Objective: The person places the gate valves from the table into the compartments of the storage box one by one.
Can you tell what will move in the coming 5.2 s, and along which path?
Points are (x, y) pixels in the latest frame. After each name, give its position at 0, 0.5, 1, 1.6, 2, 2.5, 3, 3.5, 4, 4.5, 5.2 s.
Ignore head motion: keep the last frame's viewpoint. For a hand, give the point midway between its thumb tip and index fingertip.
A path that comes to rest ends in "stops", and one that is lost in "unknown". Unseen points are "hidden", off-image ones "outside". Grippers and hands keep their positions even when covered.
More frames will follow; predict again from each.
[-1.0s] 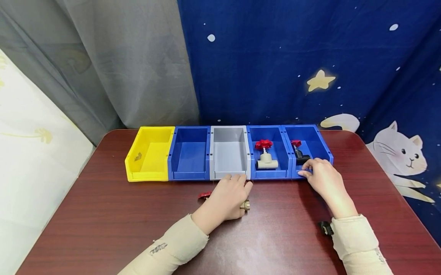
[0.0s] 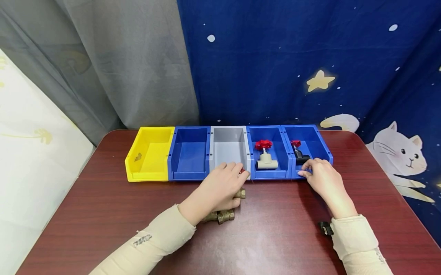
brass gate valve with red handwheel: (240, 193) (235, 183) (236, 175) (233, 166) (231, 160) stops
left hand: (239, 188) (235, 178) (235, 171) (232, 162) (233, 158) (230, 157) (227, 157) (228, 159) (228, 159) (232, 157) (235, 154)

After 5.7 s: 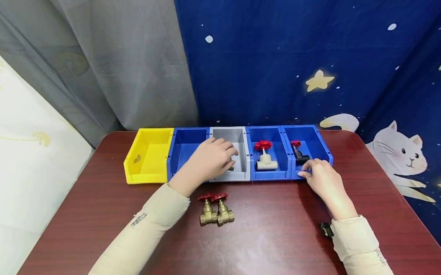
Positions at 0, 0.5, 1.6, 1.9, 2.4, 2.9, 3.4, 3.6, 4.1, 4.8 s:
left hand: (232, 158) (226, 170) (208, 192) (207, 198) (207, 205) (209, 207) (208, 210) (208, 209) stops

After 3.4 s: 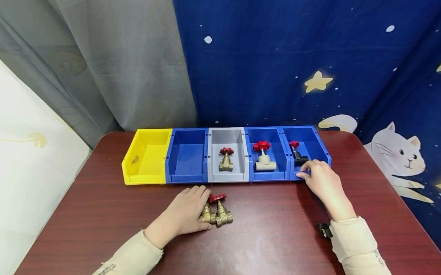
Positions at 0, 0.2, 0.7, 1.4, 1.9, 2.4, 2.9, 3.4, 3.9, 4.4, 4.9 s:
brass gate valve with red handwheel: (207, 211) (207, 211) (207, 211) (206, 209) (202, 205) (199, 203) (195, 199) (192, 190) (190, 177) (188, 170) (187, 163)
left hand: (207, 211) (207, 211) (207, 210) (206, 208) (202, 203) (200, 201) (197, 197) (194, 189) (191, 177) (189, 169) (188, 163)

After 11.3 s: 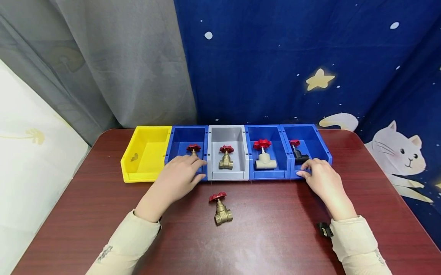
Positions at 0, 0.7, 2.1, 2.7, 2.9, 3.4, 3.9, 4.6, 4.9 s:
left hand: (202, 171) (211, 183) (224, 203) (223, 207) (223, 208) (223, 209) (222, 210) stops

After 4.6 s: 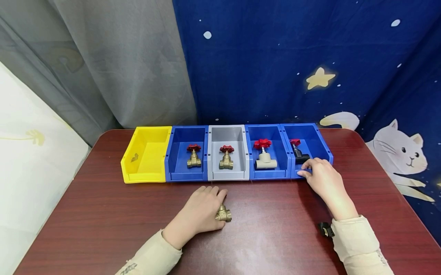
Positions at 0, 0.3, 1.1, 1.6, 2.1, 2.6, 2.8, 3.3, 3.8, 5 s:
brass gate valve with red handwheel: (223, 212) (222, 213) (218, 215) (213, 217) (203, 218) (192, 215) (185, 214) (170, 209) (161, 204) (147, 192)
left hand: (221, 209) (220, 210) (219, 211) (214, 213) (206, 214) (193, 212) (187, 210) (171, 205) (162, 201) (148, 188)

